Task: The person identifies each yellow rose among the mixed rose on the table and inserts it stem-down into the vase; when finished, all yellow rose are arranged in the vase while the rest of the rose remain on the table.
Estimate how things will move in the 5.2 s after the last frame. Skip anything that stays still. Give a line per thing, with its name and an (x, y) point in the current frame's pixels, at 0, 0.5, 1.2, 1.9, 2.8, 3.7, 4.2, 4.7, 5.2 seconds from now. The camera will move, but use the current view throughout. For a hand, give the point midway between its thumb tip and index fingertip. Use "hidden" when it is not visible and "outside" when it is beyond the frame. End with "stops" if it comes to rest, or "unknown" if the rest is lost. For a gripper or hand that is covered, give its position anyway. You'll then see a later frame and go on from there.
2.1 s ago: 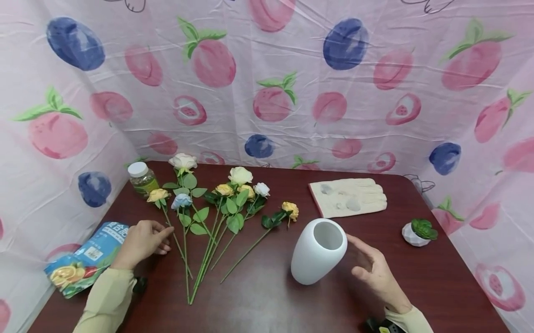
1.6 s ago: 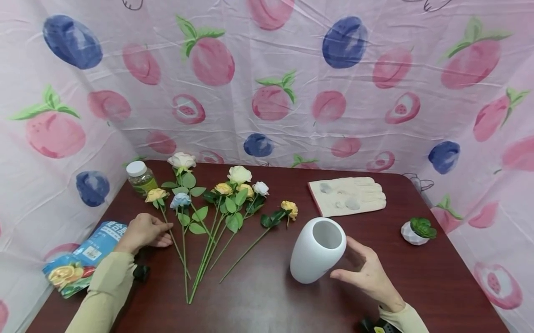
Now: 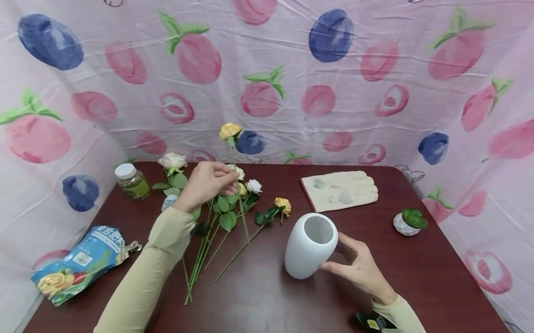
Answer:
yellow rose with few leaves: (236, 171) (276, 142) (314, 140) (323, 167) (329, 221) stops
yellow rose with dark leaves: (210, 216) (210, 216) (210, 216) (210, 216) (210, 216) (210, 216) (213, 209) (212, 200) (231, 182)
left hand: (244, 176) (285, 154) (322, 155) (329, 187) (323, 212) (210, 222) (213, 230) (213, 220) (232, 202)

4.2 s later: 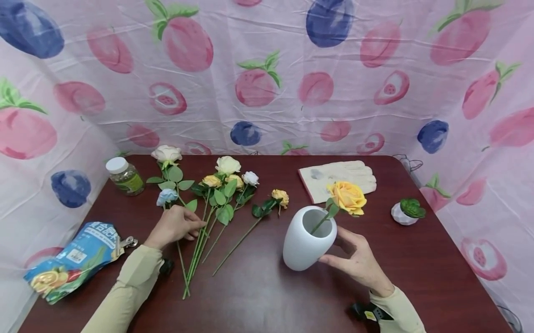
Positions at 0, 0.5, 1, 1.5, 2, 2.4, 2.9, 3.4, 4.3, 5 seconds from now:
yellow rose with dark leaves: (206, 206) (205, 197) (223, 178) (261, 159) (307, 139) (332, 114) (350, 107) (344, 137) (327, 191) (312, 210)
left hand: (209, 225) (209, 214) (228, 197) (263, 182) (300, 167) (320, 150) (336, 143) (334, 168) (322, 196) (274, 194)

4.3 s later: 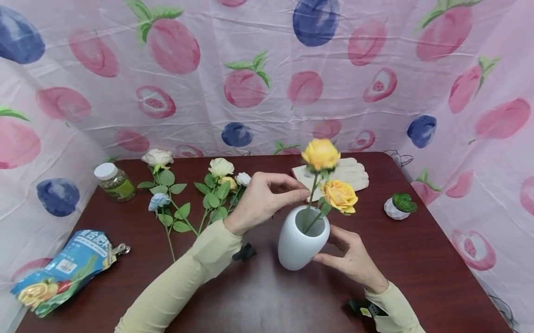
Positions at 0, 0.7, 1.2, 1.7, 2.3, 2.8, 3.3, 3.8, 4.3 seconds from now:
yellow rose with dark leaves: (313, 190) (295, 209) stops
yellow rose with broad light green leaves: (214, 205) (214, 205) (214, 205) (211, 209) (212, 194) (232, 175) (244, 155) (240, 137) (259, 120)
white ceramic vase: (302, 239) (302, 239) (302, 238) (303, 237) (301, 238) (296, 237) (291, 237) stops
left hand: (314, 195) (266, 194) (213, 223) (215, 227) (217, 210) (239, 200) (252, 189) (252, 173) (272, 159)

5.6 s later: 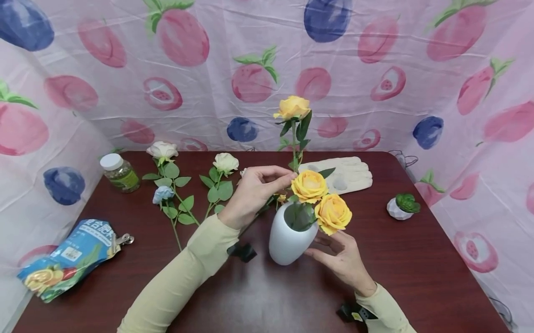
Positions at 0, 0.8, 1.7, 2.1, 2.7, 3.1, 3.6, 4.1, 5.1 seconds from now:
yellow rose with broad light green leaves: (295, 152) (294, 165) stops
golden yellow rose with leaves: (263, 211) (263, 211) (257, 217) (254, 215) (242, 195) (241, 185) (242, 178) (247, 168) (255, 123)
left hand: (300, 176) (275, 192) (253, 232) (250, 230) (245, 211) (244, 202) (247, 194) (252, 188) (275, 155)

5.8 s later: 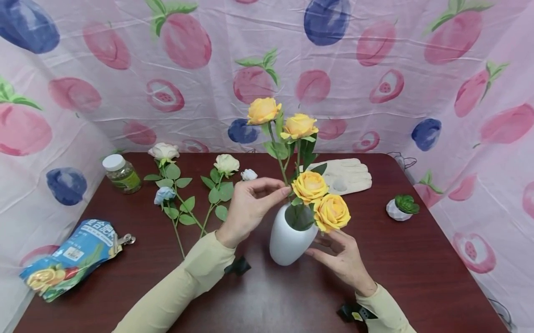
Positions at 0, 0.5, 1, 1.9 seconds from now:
golden yellow rose with leaves: (278, 156) (279, 158) (286, 173) (291, 185)
left hand: (294, 190) (290, 178) (294, 195) (295, 200)

